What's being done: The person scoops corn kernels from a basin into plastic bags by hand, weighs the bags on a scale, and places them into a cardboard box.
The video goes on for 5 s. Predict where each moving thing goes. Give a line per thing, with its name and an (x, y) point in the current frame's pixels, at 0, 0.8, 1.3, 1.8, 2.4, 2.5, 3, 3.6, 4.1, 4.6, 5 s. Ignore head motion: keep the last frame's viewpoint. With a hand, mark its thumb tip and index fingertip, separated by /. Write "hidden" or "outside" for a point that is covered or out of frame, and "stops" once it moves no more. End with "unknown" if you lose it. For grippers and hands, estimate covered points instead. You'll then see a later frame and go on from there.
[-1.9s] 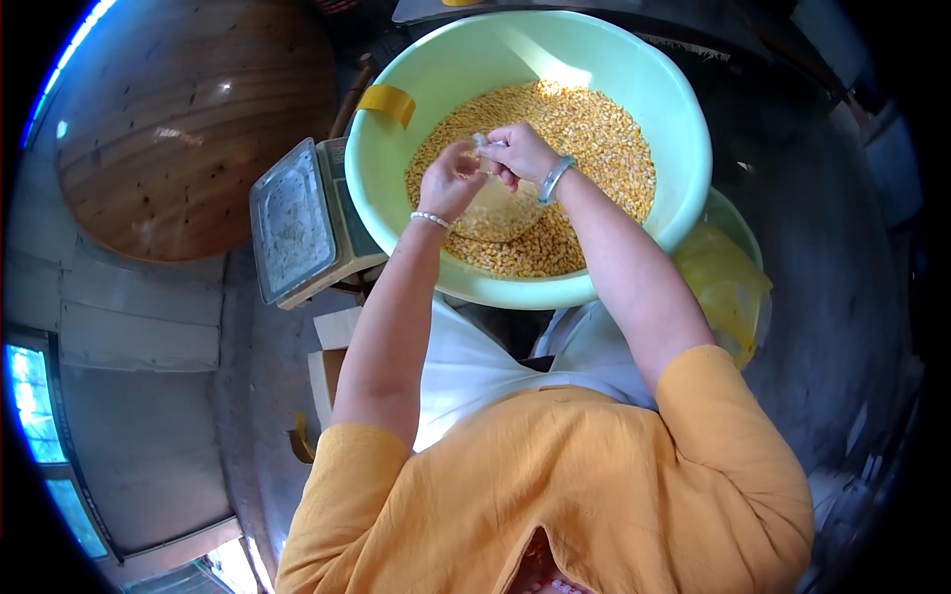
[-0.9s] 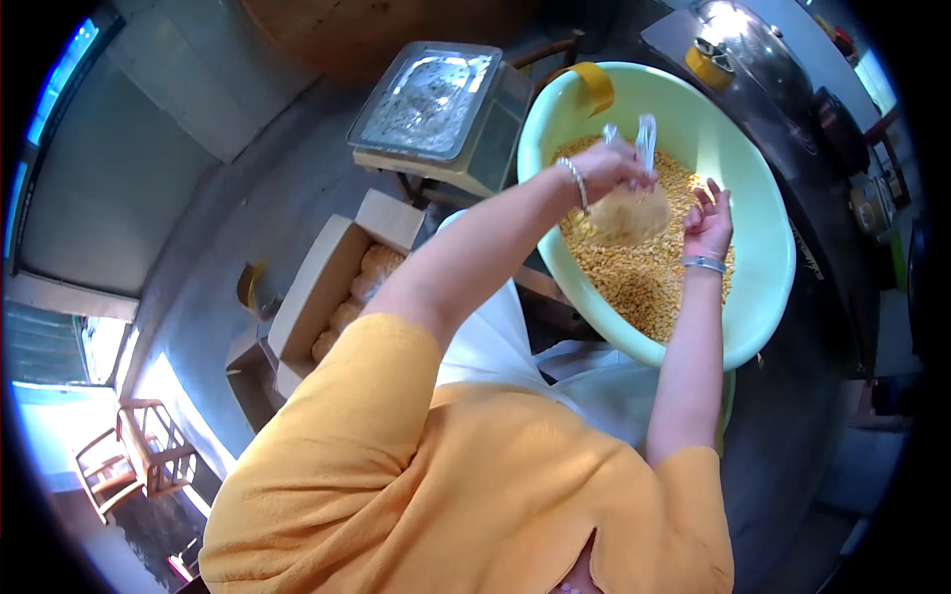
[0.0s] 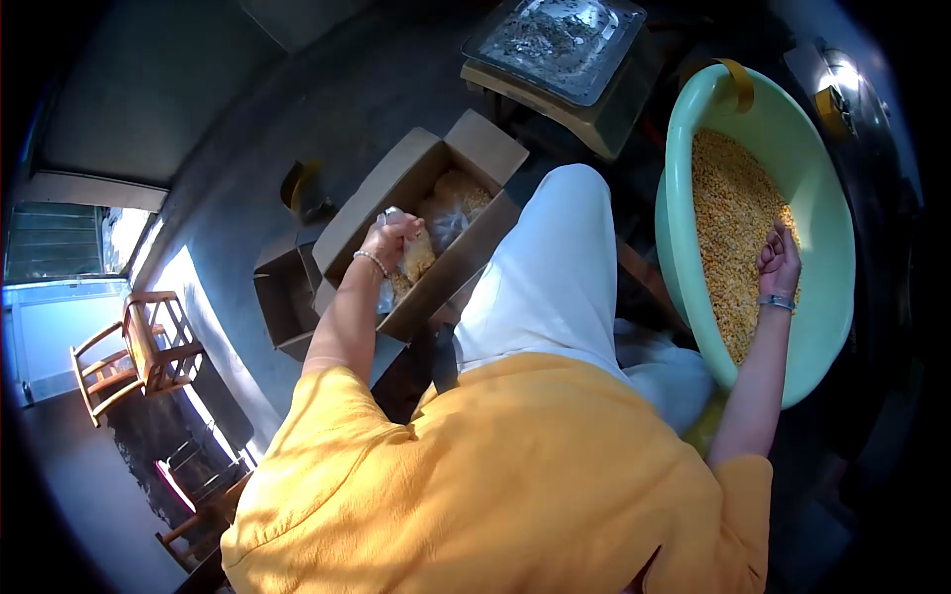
knotted clear bag of corn kernels: (412, 255) (407, 249) (417, 245) (416, 245) (418, 238) stops
left hand: (418, 225)/(414, 221) (402, 228)/(401, 227) (411, 207)/(411, 213) (404, 239)/(402, 241) (410, 269)/(409, 266) (414, 263)/(413, 262) (431, 264)/(429, 261) (434, 260)/(432, 256) (428, 270)/(430, 267) (413, 284)/(426, 273) (420, 277)/(422, 274)
right hand: (789, 230)/(777, 222) (773, 234)/(764, 226) (765, 234)/(756, 227) (761, 234)/(752, 227) (755, 235)/(745, 230) (753, 235)/(744, 231) (748, 237)/(740, 234) (747, 239)/(737, 235) (744, 242)/(736, 237) (738, 243)/(731, 237) (735, 245)/(728, 240)

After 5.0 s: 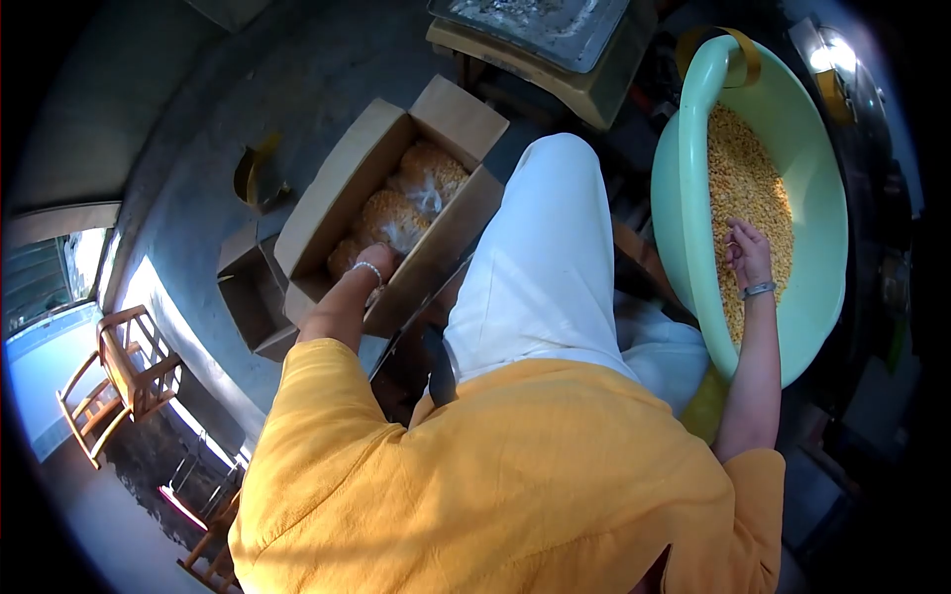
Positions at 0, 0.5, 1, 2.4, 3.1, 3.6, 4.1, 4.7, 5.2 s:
left hand: (394, 266)/(396, 261) (403, 251)/(406, 245) (418, 235)/(416, 225) (430, 245)/(422, 234) (741, 272)/(729, 245) (719, 269)/(708, 233) (727, 273)/(720, 238) stops
right hand: (736, 227)/(728, 220) (733, 226)/(724, 220) (732, 226)/(724, 220) (698, 240)/(692, 233) (688, 253)/(673, 231) (748, 262)/(741, 241) (759, 435)/(755, 432) (665, 409)/(661, 408) (715, 469)/(709, 466)

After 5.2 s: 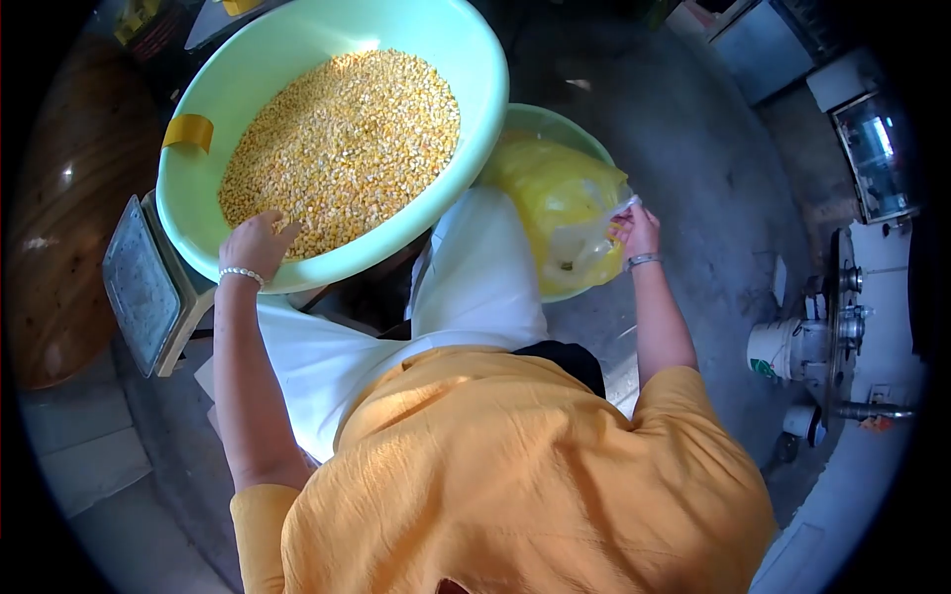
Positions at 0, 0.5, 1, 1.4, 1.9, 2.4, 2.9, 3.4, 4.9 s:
open clear plastic bag with handles: (602, 238) (570, 202) (346, 155) (243, 155) (263, 169) (251, 167) (269, 180) (294, 186) (282, 180)
left hand: (296, 227)/(277, 220) (294, 226)/(277, 223) (210, 157)/(246, 149) (248, 171)/(247, 181) (232, 182)/(228, 190) (256, 188)/(248, 195) (251, 182)/(255, 182) (271, 173)/(274, 165) (281, 206)/(256, 183)
right hand: (632, 200)/(625, 208) (655, 99)/(632, 131) outside/(308, 38) (205, 50)/(219, 100) (270, 107)/(254, 112) (267, 165)/(249, 141) (277, 184)/(284, 174) (309, 187)/(299, 182) (293, 166)/(282, 159)

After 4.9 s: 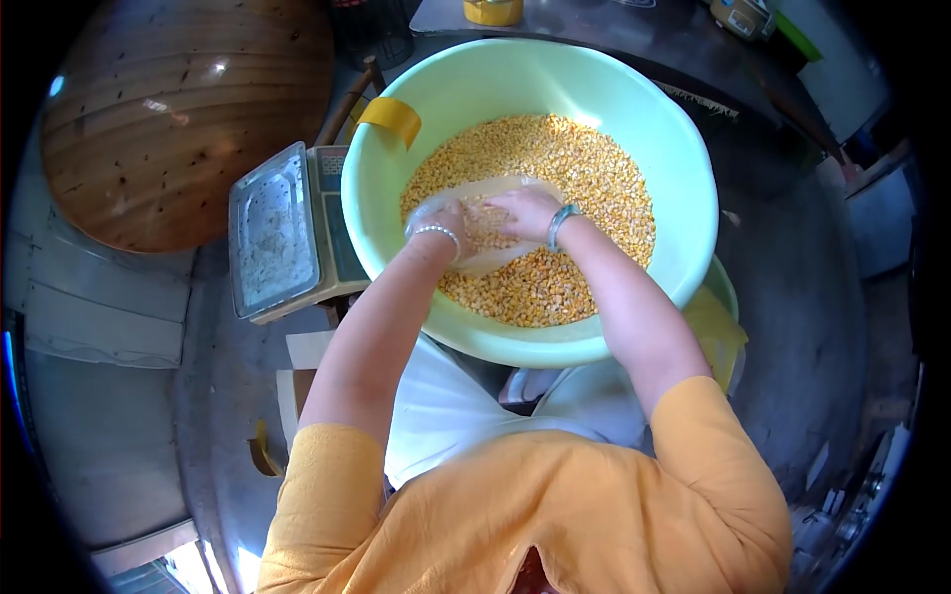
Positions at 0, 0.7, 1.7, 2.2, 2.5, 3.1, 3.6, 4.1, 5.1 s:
open clear plastic bag with handles: (483, 226) (493, 225) (496, 204) (500, 217) (493, 236) (506, 213) (486, 240) stops
left hand: (470, 249)/(449, 210) (460, 210)/(452, 177) (444, 220)/(440, 203) (444, 227)/(440, 210) (441, 225)/(443, 218) (462, 214)/(452, 215) (448, 226)/(436, 222) (435, 217)/(424, 217) (432, 228)/(423, 210)
right hand: (503, 223)/(491, 207) (496, 240)/(480, 233) (471, 233)/(467, 223) (455, 264)/(433, 261) (479, 238)/(473, 238) (437, 258)/(440, 257) (498, 248)/(480, 219) (490, 230)/(460, 209) (570, 171)/(573, 159)

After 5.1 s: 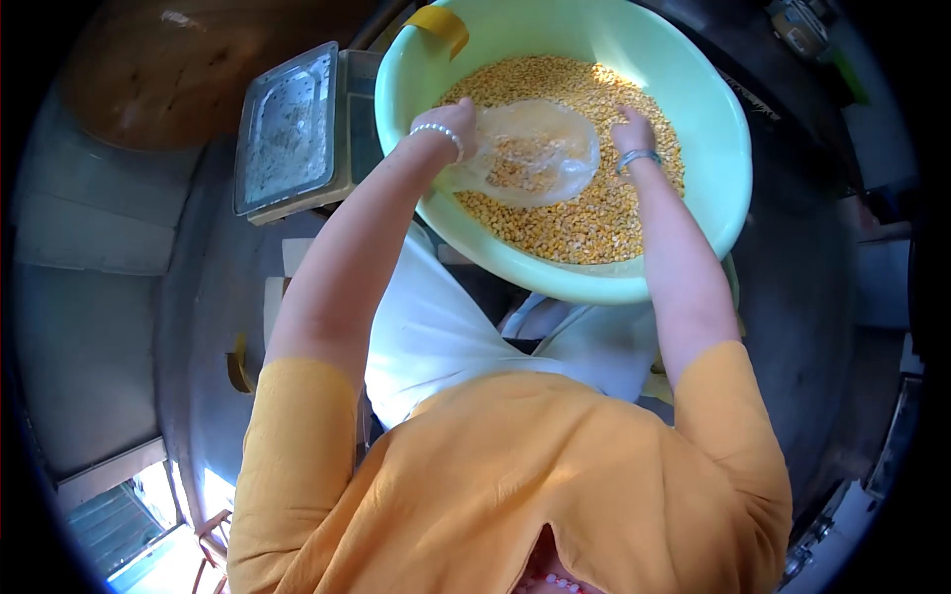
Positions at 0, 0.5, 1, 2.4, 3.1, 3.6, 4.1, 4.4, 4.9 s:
open clear plastic bag with handles: (520, 154) (520, 159) (522, 157) (517, 146) (522, 145) (516, 146) (501, 147) (500, 147) (511, 144)
left hand: (467, 138)/(460, 120) (456, 144)/(463, 120) (446, 147)/(455, 128) (450, 127)/(469, 104) (469, 170)/(466, 165) (452, 126)/(444, 130) (449, 118)/(441, 124) (455, 127)/(444, 136) (460, 141)/(454, 138)
right hand: (612, 118)/(617, 109) (573, 152)/(581, 154) (592, 127)/(597, 141) (584, 97)/(568, 89) (562, 153)/(579, 160) (611, 104)/(607, 121) (488, 123)/(502, 135) (495, 121)/(503, 130) (525, 217)/(494, 213)

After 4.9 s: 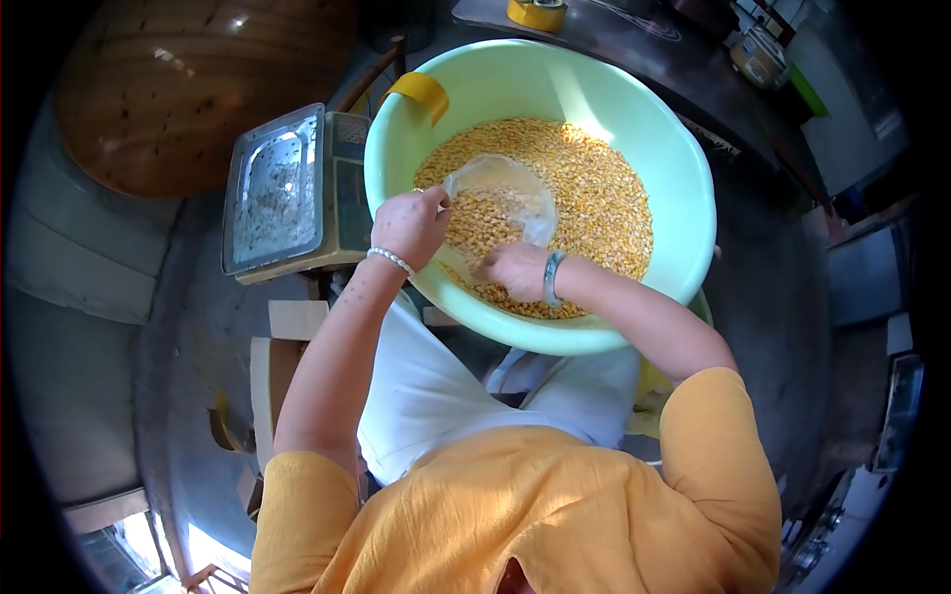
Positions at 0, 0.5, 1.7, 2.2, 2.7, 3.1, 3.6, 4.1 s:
left hand: (447, 211)/(440, 208) (446, 223)/(446, 190) (436, 198)/(429, 199) (437, 198)/(431, 199) (437, 204)/(433, 203) (440, 205)/(434, 206) (453, 223)/(444, 203) (454, 222)/(446, 200)
right hand: (507, 279)/(478, 276) (576, 194)/(574, 183) (569, 172)/(569, 191) (478, 187)/(481, 199) (516, 187)/(510, 184) (536, 240)/(543, 240) (589, 174)/(591, 169) (545, 223)/(555, 221)

